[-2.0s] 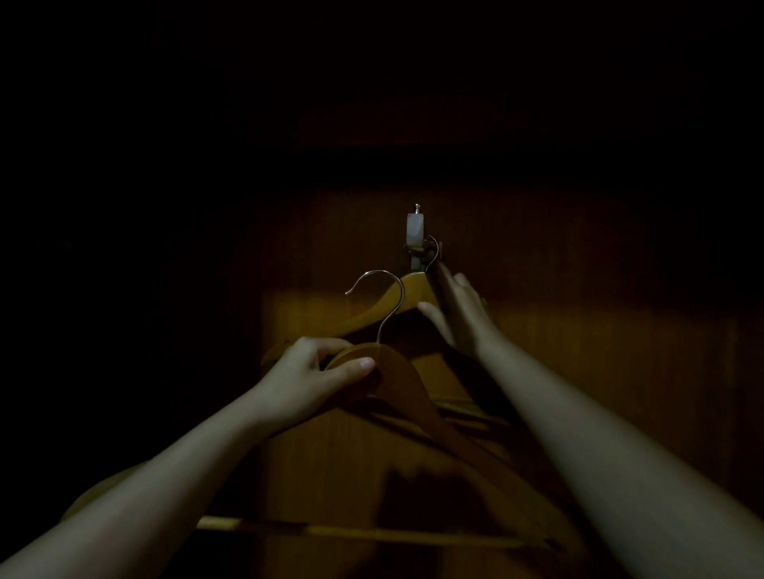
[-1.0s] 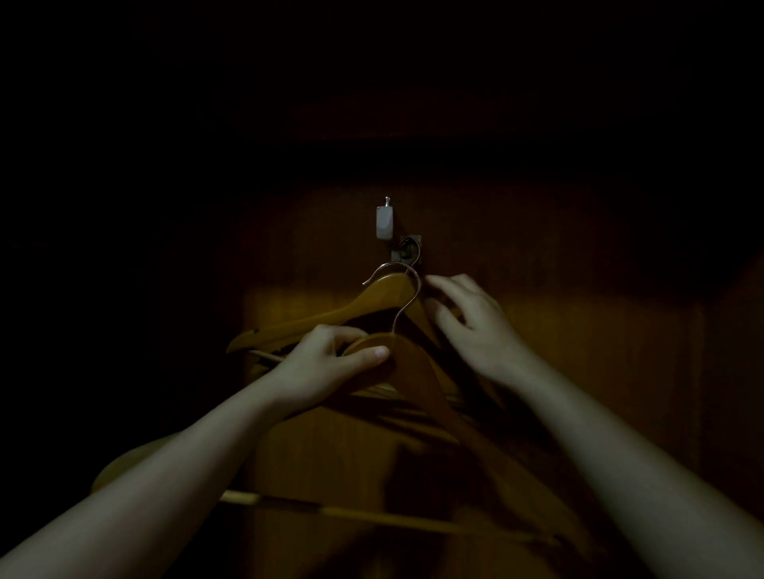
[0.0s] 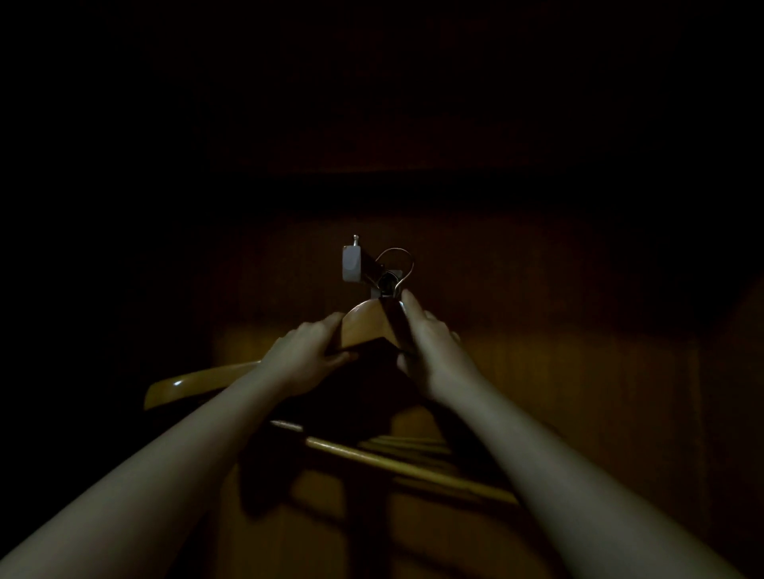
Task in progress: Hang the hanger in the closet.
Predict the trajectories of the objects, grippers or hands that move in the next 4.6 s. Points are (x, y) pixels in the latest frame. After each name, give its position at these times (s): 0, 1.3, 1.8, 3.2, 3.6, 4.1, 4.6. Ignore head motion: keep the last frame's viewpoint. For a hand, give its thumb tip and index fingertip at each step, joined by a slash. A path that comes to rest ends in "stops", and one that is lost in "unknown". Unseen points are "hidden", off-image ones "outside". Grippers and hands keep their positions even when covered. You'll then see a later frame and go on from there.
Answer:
wide-shouldered wooden hanger: (376, 325) (375, 353) (326, 372) hidden hidden hidden hidden
left hand: (352, 353)/(353, 316) (358, 395)/(333, 345) outside unknown
right hand: (399, 354)/(397, 285) (403, 382)/(422, 322) outside/(420, 573) unknown

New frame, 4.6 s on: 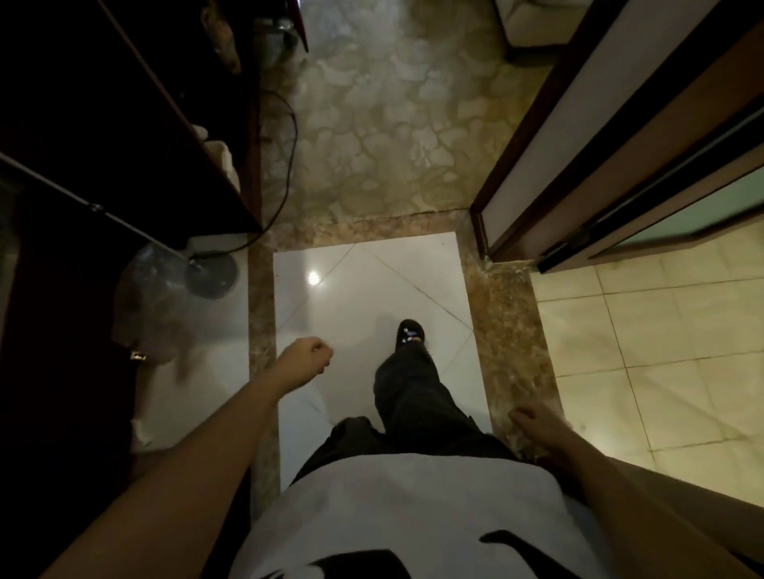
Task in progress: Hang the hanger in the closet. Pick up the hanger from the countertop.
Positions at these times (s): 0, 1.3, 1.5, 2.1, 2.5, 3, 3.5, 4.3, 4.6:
left hand: (331, 348)/(332, 357) (357, 53)/(357, 63) (358, 27)/(360, 36) (353, 19)/(362, 21) outside outside outside outside outside
right hand: (519, 417)/(511, 428) (473, 86)/(468, 95) (460, 50)/(459, 54) outside outside outside outside outside outside

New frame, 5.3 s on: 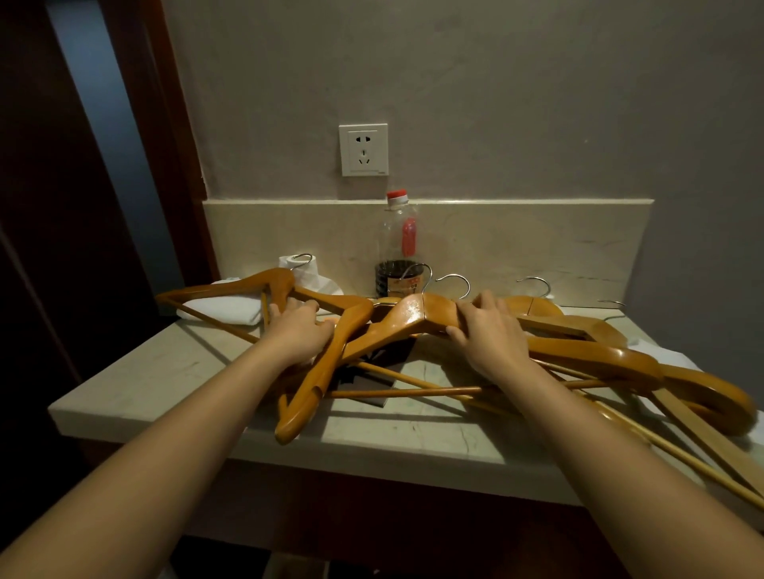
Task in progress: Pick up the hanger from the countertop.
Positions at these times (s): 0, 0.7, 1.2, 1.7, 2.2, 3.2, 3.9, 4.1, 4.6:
slim wooden hanger: (276, 284) (272, 283) (286, 285) (281, 279) (270, 250) (90, 426) outside outside hidden
slim wooden hanger: (353, 315) (354, 316) (357, 302) (343, 273) (354, 242) (280, 362) outside outside outside
left hand: (333, 317)/(317, 303) (277, 298)/(271, 280) (274, 281)/(270, 265) (261, 284)/(265, 267) (252, 261)/(256, 242) (66, 470)/(66, 469) outside unknown
right hand: (447, 321)/(457, 293) (329, 310)/(362, 292) (332, 304)/(363, 292) (319, 286)/(365, 235) (337, 249)/(335, 261) (275, 375)/(264, 410) outside outside outside

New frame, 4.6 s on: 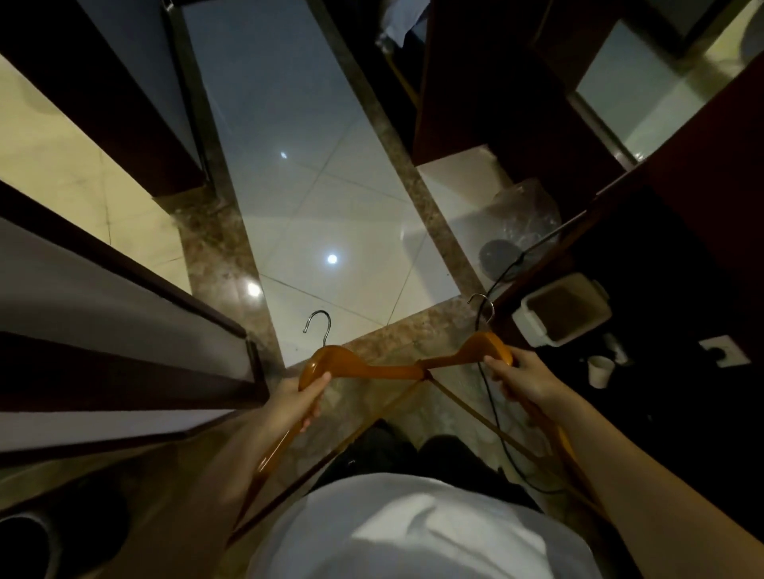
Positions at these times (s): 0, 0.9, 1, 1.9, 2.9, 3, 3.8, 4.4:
slim wooden hanger: (332, 363) (332, 246) (323, 241) (270, 59) outside outside outside outside
slim wooden hanger: (486, 347) (459, 217) (440, 187) (396, 70) outside outside outside outside
left hand: (329, 375)/(328, 400) (336, 256)/(333, 266) (330, 251)/(325, 259) (274, 66)/(271, 75) outside outside outside outside
right hand: (486, 358)/(484, 359) (458, 230)/(455, 230) (440, 199)/(438, 200) (399, 85)/(401, 92) outside outside outside outside

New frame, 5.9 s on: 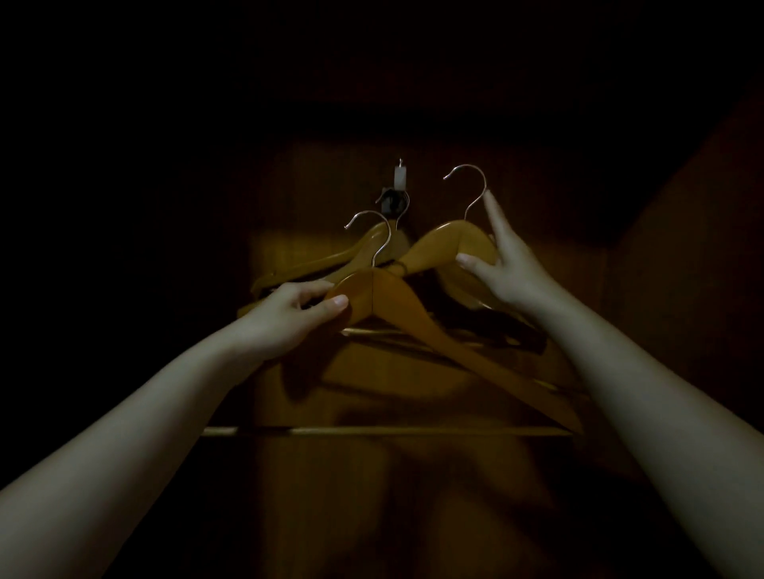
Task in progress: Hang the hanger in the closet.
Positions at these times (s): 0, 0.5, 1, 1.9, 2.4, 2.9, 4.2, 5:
slim wooden hanger: (376, 295) (367, 260) (372, 265) (419, 257) (417, 214) (387, 233) (375, 240) hidden
slim wooden hanger: (460, 242) (403, 228) (387, 236) (399, 237) (399, 237) (399, 237) (399, 237) hidden
left hand: (345, 295)/(361, 302) (340, 266)/(355, 274) (347, 273)/(352, 288) (396, 261)/(404, 274) (387, 247)/(381, 210) (356, 261)/(352, 239) (375, 385)/(383, 345) outside
right hand: (455, 255)/(484, 187) (407, 236)/(426, 186) (395, 249)/(404, 224) (414, 292)/(423, 213) (427, 235)/(431, 179) (398, 251)/(402, 216) (425, 365)/(424, 336) outside

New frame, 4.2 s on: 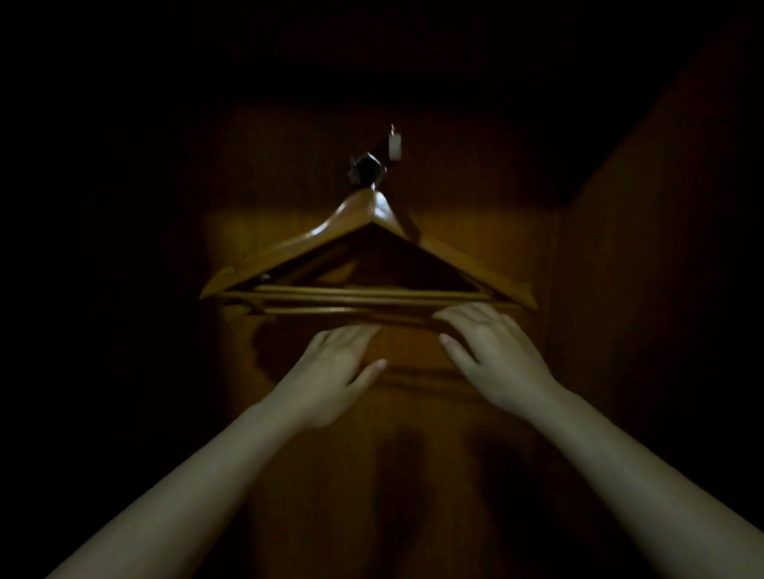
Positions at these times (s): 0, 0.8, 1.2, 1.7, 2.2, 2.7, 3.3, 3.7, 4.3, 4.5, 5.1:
left hand: (387, 357)/(384, 317) outside outside unknown
right hand: (435, 332)/(426, 304) outside unknown

